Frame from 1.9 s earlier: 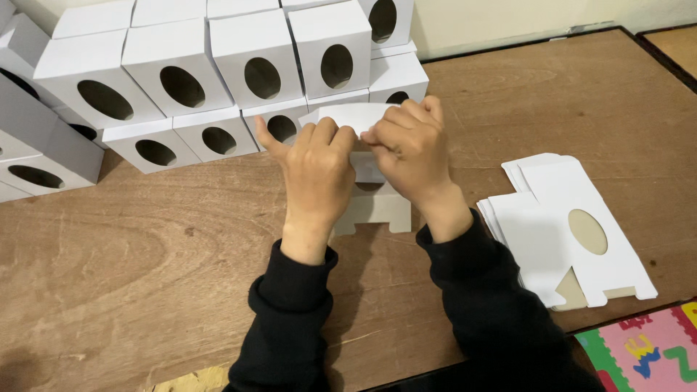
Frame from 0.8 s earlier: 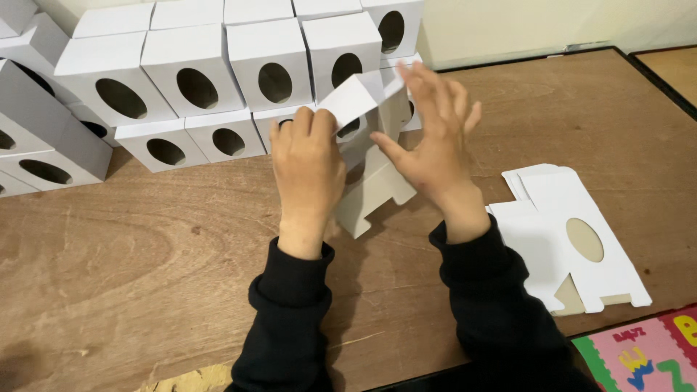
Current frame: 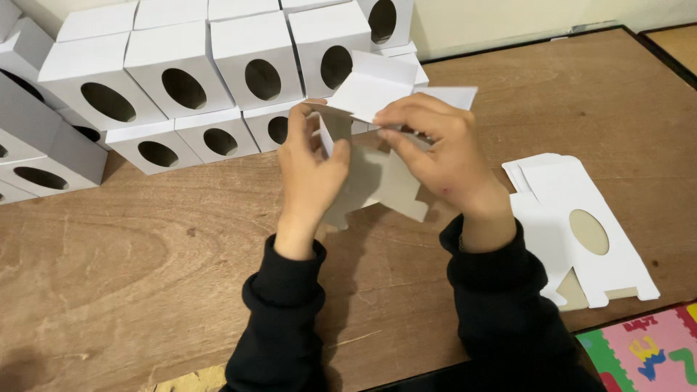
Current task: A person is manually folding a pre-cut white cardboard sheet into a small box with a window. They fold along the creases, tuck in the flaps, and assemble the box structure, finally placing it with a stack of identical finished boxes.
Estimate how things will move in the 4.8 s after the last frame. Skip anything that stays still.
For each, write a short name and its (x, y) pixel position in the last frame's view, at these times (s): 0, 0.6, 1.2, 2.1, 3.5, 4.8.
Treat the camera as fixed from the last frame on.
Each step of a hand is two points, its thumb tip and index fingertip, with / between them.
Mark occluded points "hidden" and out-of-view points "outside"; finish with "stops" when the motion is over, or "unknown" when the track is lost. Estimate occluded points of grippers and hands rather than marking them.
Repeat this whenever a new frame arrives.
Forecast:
white cardboard box with oval window: (376, 142) (377, 136) (362, 169) (364, 148) (330, 133) (371, 133)
left hand: (345, 146)/(328, 100) (342, 166)/(375, 138) (322, 129)/(336, 159) (323, 131)/(330, 138) (308, 114)/(297, 105) (373, 139)/(368, 134)
right hand: (383, 128)/(372, 123) (392, 136)/(393, 112) (371, 129)/(360, 144) (386, 149)/(395, 106) (426, 117)/(414, 96) (375, 148)/(381, 137)

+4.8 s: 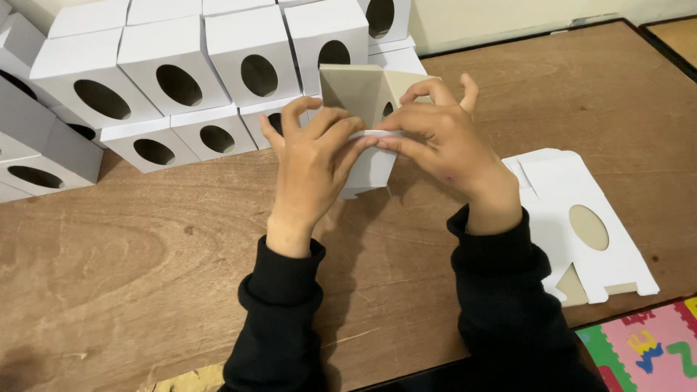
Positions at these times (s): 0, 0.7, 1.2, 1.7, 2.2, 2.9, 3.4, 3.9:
white cardboard box with oval window: (368, 131) (391, 66) (380, 65) (384, 67) (383, 88) (405, 105) (359, 138) (378, 139)
left hand: (370, 136)/(365, 132) (359, 121)/(359, 153) (358, 122)/(358, 158) (372, 125)/(361, 163) (358, 167)/(363, 135) (399, 198)/(398, 173) (319, 143)/(296, 88) (315, 144)/(345, 131)
right hand: (372, 145)/(378, 134) (415, 103)/(395, 131) (413, 106)/(391, 136) (432, 75)/(445, 77) (405, 102)/(409, 108) (450, 86)/(452, 89) (393, 127)/(400, 120) (398, 120)/(396, 86)

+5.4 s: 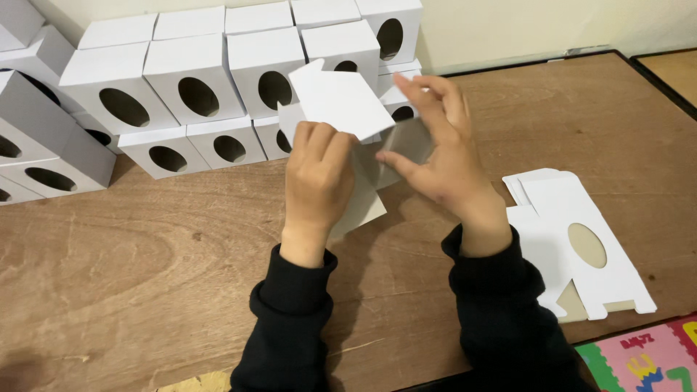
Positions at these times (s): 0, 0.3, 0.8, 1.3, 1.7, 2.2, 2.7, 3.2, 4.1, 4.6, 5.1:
white cardboard box with oval window: (357, 144) (365, 162) (373, 167) (405, 167) (371, 156) (372, 167) (411, 191) (402, 187) (375, 168) (415, 158) (424, 134)
left hand: (339, 136)/(350, 150) (331, 127)/(332, 125) (341, 151)/(352, 120) (359, 136)/(349, 114) (341, 118)/(316, 130) (337, 129)/(339, 118) (348, 147)/(349, 114) (370, 151)/(355, 120) (336, 125)/(319, 109) (365, 171)/(383, 177) (366, 170)/(396, 137)
right hand: (379, 154)/(397, 77) (376, 155)/(404, 127) (385, 149)/(391, 147) (407, 133)/(412, 142) (373, 147)/(377, 159) (430, 111)/(422, 116) (430, 128)/(425, 110) (410, 146)/(419, 95) (421, 156)/(409, 130) (450, 130)/(438, 103) (479, 116)/(454, 108)

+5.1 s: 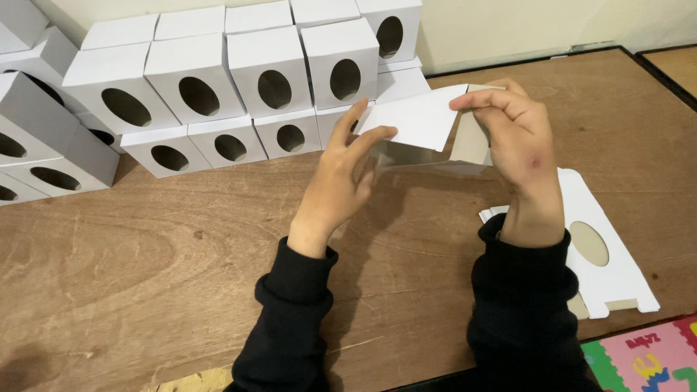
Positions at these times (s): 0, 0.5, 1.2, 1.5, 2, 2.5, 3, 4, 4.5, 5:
white cardboard box with oval window: (423, 131) (421, 122) (411, 131) (404, 134) (385, 129) (376, 117) (370, 131) (381, 123) (382, 149) (361, 160)
left hand: (365, 167)/(395, 134) (350, 160)/(400, 124) (345, 135)/(353, 118) (314, 131)/(323, 104) (359, 163)/(321, 116) (334, 159)/(341, 116) (326, 144)/(350, 167) (315, 142)/(316, 149) (359, 148)/(351, 117) (301, 132)/(329, 151)
right hand: (478, 113)/(453, 104) (427, 145)/(464, 97) (429, 158)/(455, 99) (437, 165)/(456, 101) (405, 157)/(443, 92) (405, 135)/(421, 91) (395, 125)/(395, 153) (409, 127)/(458, 56) (415, 117)/(403, 102) (435, 115)/(408, 94)

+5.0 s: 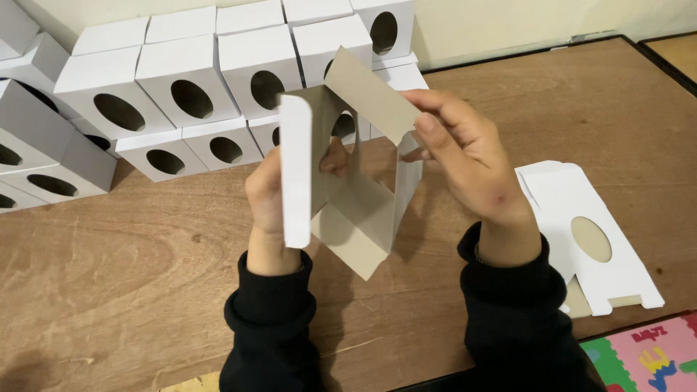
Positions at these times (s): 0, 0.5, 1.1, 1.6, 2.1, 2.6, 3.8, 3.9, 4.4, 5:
white cardboard box with oval window: (351, 163) (379, 163) (337, 135) (333, 162) (378, 174) (434, 119) (396, 141) (395, 153) (390, 159) (394, 165)
left hand: (290, 137)/(319, 155) (373, 233)/(340, 100) (260, 136)/(303, 92) (275, 137)/(321, 118) (336, 129)/(311, 108) (420, 229)/(384, 120) (392, 226)/(342, 140) (391, 229)/(348, 150) (398, 224)/(359, 145) (404, 231)/(362, 155)
right hand: (424, 116)/(397, 95) (447, 100)/(449, 73) (427, 124)/(444, 71) (389, 173)/(413, 74) (378, 169)/(380, 133) (445, 95)/(470, 63) (445, 182)/(455, 102) (440, 202)/(441, 132) (396, 226)/(378, 171) (392, 224)/(368, 176)

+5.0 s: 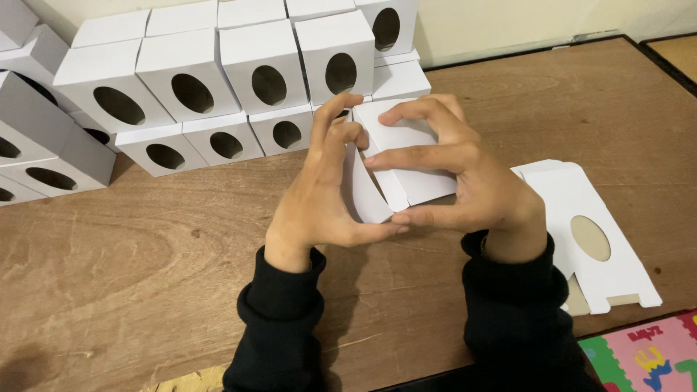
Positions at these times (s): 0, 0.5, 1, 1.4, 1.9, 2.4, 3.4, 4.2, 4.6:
white cardboard box with oval window: (397, 161) (390, 161) (365, 165) (366, 125) (373, 126) (395, 199) (369, 128) (354, 135) (325, 152)
left hand: (406, 227)/(366, 150) (403, 219)/(356, 143) (321, 135)/(356, 109) (240, 118)/(335, 92) (269, 124)/(324, 99) (382, 161)/(376, 118) (357, 131)/(311, 98) (357, 135)/(318, 88) (310, 122)/(282, 98)
right hand: (395, 220)/(372, 171) (395, 197)/(373, 143) (465, 177)/(443, 67) (419, 118)/(408, 89) (409, 130)/(410, 112) (427, 168)/(391, 174) (410, 130)/(410, 92) (406, 121)/(386, 125) (371, 139)/(345, 147)

